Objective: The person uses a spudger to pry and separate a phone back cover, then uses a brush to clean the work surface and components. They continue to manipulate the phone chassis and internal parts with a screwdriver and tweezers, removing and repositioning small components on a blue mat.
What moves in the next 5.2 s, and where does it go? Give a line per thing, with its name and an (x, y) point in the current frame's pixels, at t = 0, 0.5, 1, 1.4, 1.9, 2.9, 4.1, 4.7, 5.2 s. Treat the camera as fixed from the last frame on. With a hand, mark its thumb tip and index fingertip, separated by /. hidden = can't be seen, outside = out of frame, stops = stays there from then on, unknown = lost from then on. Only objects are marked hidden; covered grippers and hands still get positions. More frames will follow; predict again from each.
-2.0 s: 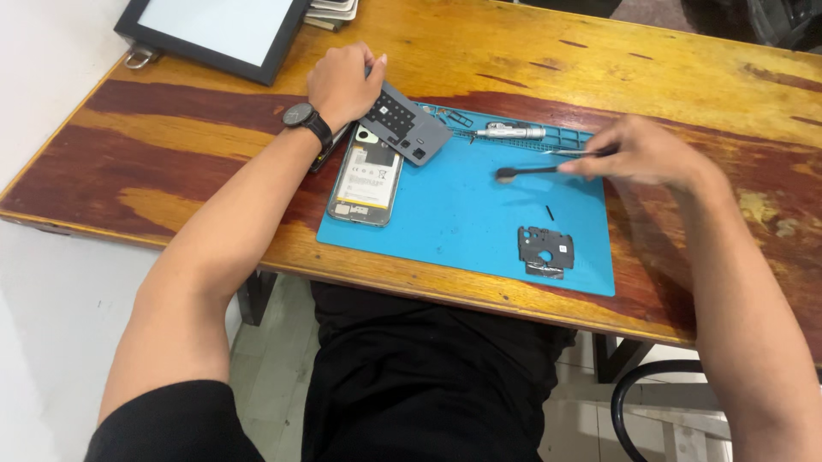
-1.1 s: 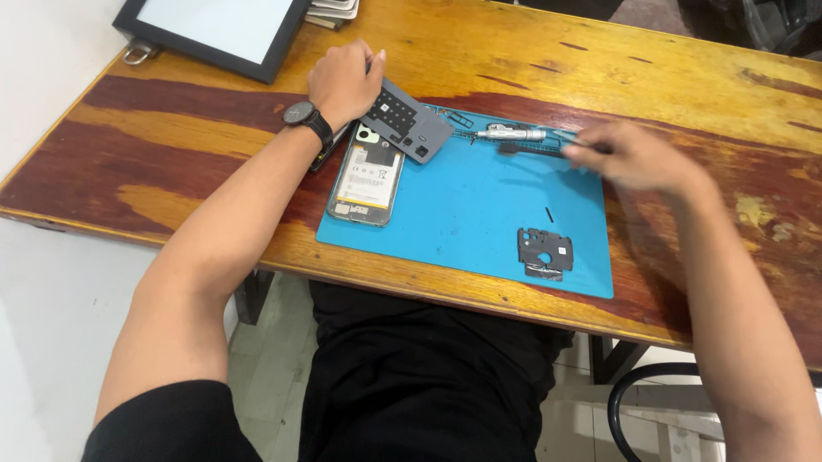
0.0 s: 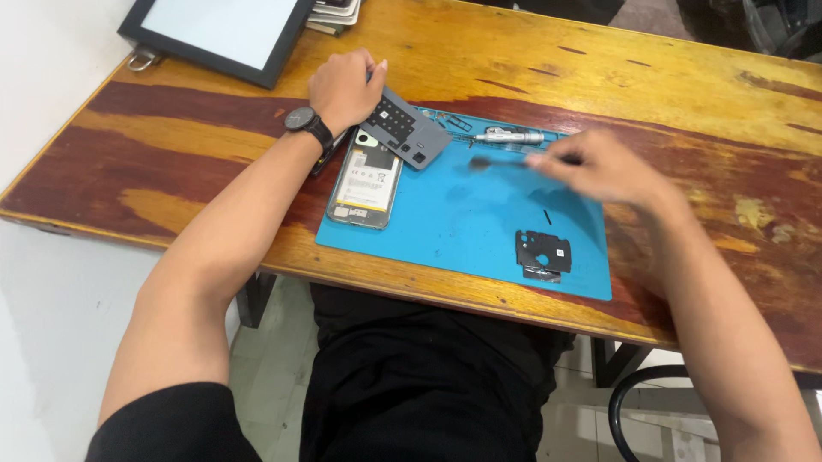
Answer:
black cleaning brush: (525, 163) (488, 204) (466, 217) (455, 214) (536, 167) (519, 193) (505, 218) (515, 215) (562, 180)
metal blade pry tool: (546, 151) (507, 190) (485, 207) (478, 209) (562, 161) (537, 183) (521, 204) (528, 201) (577, 171)
black motherboard cover plate: (543, 252) (543, 252) (543, 252) (543, 252) (543, 252) (543, 252) (596, 243) (594, 233) (594, 233)
small black speaker module: (542, 276) (542, 276) (542, 276) (542, 276) (542, 276) (542, 276) (578, 254) (579, 247) (579, 247)
left hand: (384, 66)/(370, 80) (382, 66)/(370, 77) (371, 48)/(359, 67) (387, 71)/(367, 79) (393, 81)/(374, 90) (393, 84)/(373, 92) stops
right hand: (534, 169)/(538, 176) (497, 209)/(526, 222) (482, 225)/(470, 224) (472, 228)/(448, 214) (542, 173)/(556, 194) (526, 225)/(534, 216) (518, 221)/(535, 232) (524, 212)/(552, 218) (573, 183)/(598, 191)

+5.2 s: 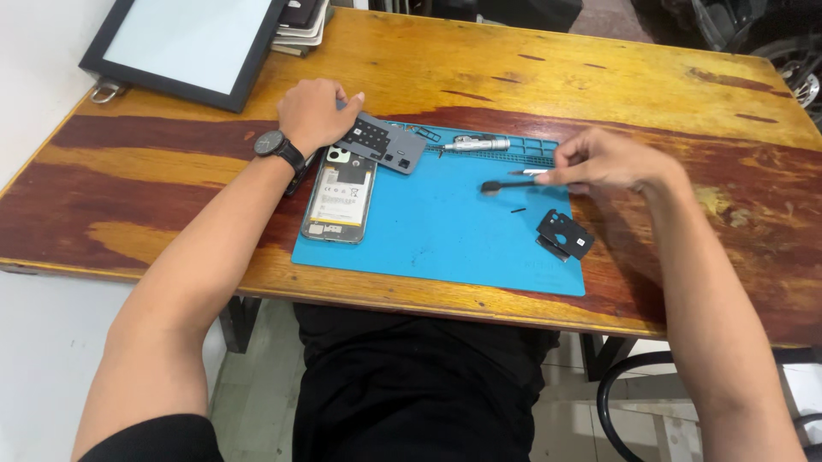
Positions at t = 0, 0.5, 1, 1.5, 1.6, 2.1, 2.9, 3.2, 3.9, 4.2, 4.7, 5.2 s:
gray phone back cover: (379, 140) (379, 140) (388, 147) (396, 151) (397, 150) (408, 151) (401, 156) (399, 156) (403, 153) stops
black cleaning brush: (533, 182) (530, 208) (488, 219) (517, 200) (496, 202) (584, 257) (522, 254) (471, 263) (488, 235) (444, 235) (413, 230) (426, 230)
metal blade pry tool: (546, 172) (541, 194) (502, 205) (526, 185) (508, 187) (589, 260) (522, 261) (475, 272) (495, 248) (448, 248) (413, 242) (427, 236)
left hand: (360, 99)/(342, 108) (360, 100)/(342, 109) (378, 103)/(348, 102) (384, 108)/(356, 105) (386, 106)/(360, 102) (390, 106)/(365, 101) (388, 112)/(364, 115) stops
right hand: (543, 185)/(567, 190) (543, 204)/(569, 205) (497, 218)/(522, 217) (521, 202)/(550, 199) (499, 204)/(528, 202) (593, 273)/(581, 235) (537, 280)/(524, 244) (500, 289)/(480, 249) (502, 262)/(490, 232) (457, 260)/(443, 233) (430, 252)/(414, 225) (438, 246)/(426, 228)

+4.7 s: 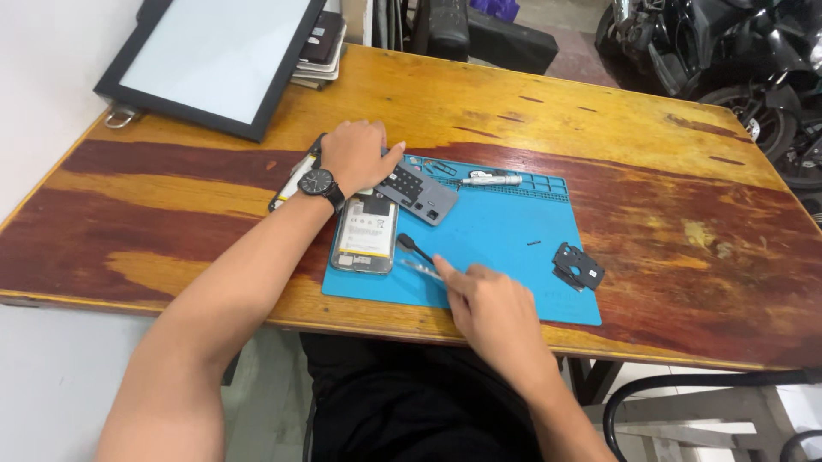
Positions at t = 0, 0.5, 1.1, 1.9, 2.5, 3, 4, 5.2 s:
black cleaning brush: (437, 264) (450, 265) (572, 310) (521, 319) (563, 290) (478, 306) (473, 320) (445, 247)
metal blade pry tool: (437, 276) (452, 271) (580, 320) (527, 333) (570, 301) (487, 319) (474, 332) (447, 257)
right hand: (454, 286)/(437, 260) (463, 281)/(450, 262) (583, 334)/(579, 298) (527, 344)/(523, 308) (551, 310)/(577, 282) (502, 328)/(486, 293) (493, 349)/(471, 307) (461, 270)/(439, 240)

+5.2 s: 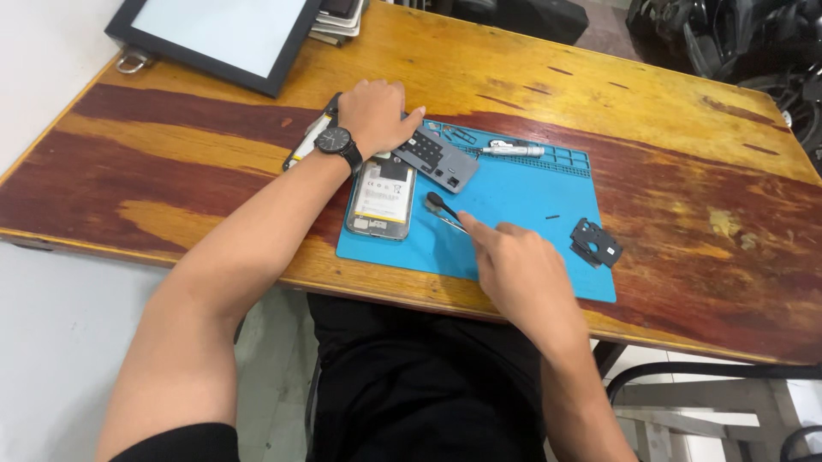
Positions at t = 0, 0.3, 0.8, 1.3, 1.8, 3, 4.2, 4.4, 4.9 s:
gray phone back cover: (433, 155) (432, 150) (434, 147) (432, 155) (433, 155) (427, 131) (425, 118) stops
black cleaning brush: (466, 222) (444, 265) (456, 277) (510, 241) (489, 263) (498, 253) (492, 199) (473, 246) (473, 267)
metal blade pry tool: (467, 232) (448, 281) (460, 287) (512, 247) (490, 274) (499, 263) (496, 204) (470, 256) (469, 279)
left hand: (421, 112)/(394, 108) (421, 106)/(395, 103) (422, 107)/(394, 105) (421, 111)/(396, 109) (421, 112)/(395, 110) (398, 74)/(385, 87) (400, 63)/(379, 80) stops
right hand: (482, 247)/(461, 214) (469, 301)/(443, 257) (488, 296)/(455, 267) (513, 261)/(498, 235) (510, 290)/(487, 258) (510, 274)/(489, 249) (500, 223)/(485, 210) (504, 273)/(467, 240) (507, 294)/(469, 259)

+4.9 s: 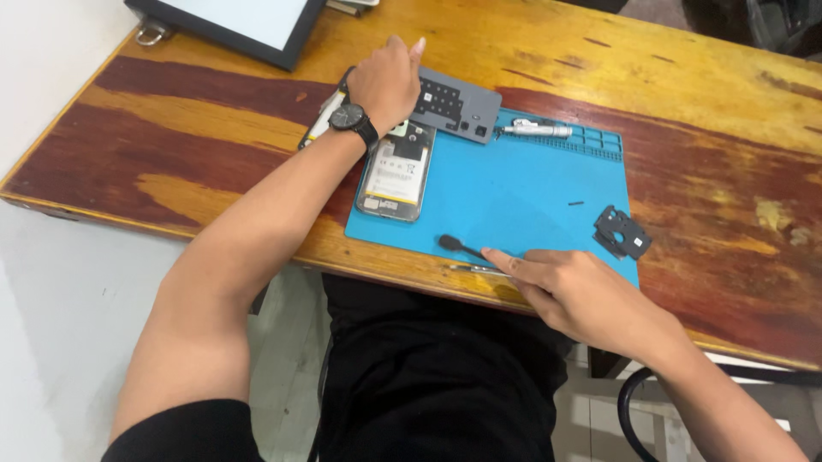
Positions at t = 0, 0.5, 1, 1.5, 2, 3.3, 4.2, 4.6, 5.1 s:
gray phone back cover: (447, 104) (453, 104) (485, 138) (508, 152) (540, 187) (511, 185) (472, 151) (482, 182) (479, 183)
black cleaning brush: (492, 259) (514, 241) (579, 160) (597, 158) (625, 156) stops
metal blade pry tool: (488, 271) (521, 253) (591, 130) (569, 137) (573, 143) (548, 143) (552, 147) (546, 153) (538, 162)
left hand: (421, 46)/(400, 65) (426, 35)/(411, 54) (484, 67)/(464, 80) (510, 84)/(493, 98) (543, 116)/(530, 123) (539, 104)/(521, 132) (499, 67)/(480, 100) (517, 98)/(491, 136) (516, 91)/(493, 134)
right hand: (527, 288)/(489, 250) (544, 264)/(513, 244) (595, 134)/(580, 120) (542, 151)/(544, 152) (540, 161)/(542, 156) (538, 155)/(546, 181) (539, 161)/(534, 184) (551, 144)/(539, 182) (540, 157)/(530, 191)

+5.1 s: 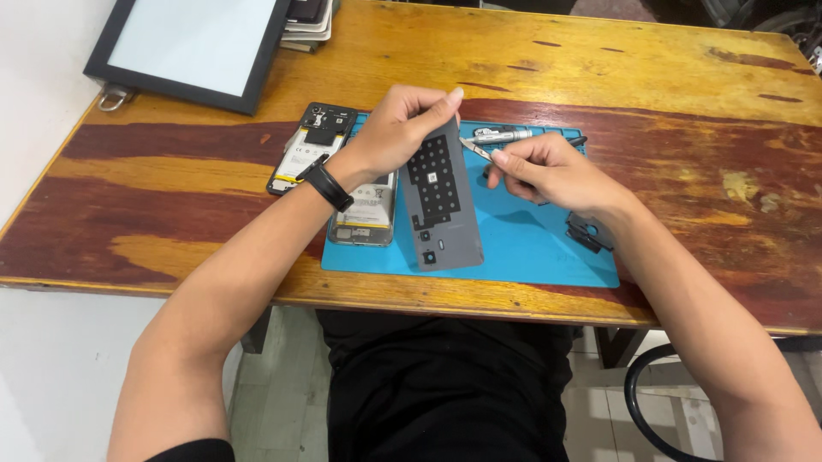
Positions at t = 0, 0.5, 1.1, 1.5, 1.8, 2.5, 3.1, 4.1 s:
gray phone back cover: (438, 190) (431, 179) (422, 172) (425, 175) (425, 178) (430, 184) (424, 184) (423, 187)
metal blade pry tool: (495, 160) (491, 174) (488, 198) (486, 179) (494, 152) stops
left hand: (457, 97)/(445, 140) (443, 81)/(433, 126) (428, 75)/(423, 119) (443, 95)/(435, 121) (447, 110)/(449, 107) (471, 146)/(446, 130) (455, 109)/(441, 111) (434, 82)/(427, 95)
right hand: (496, 156)/(493, 190) (490, 171)/(493, 202) (485, 199)/(487, 221) (486, 181)/(472, 188) (491, 155)/(480, 156) stops

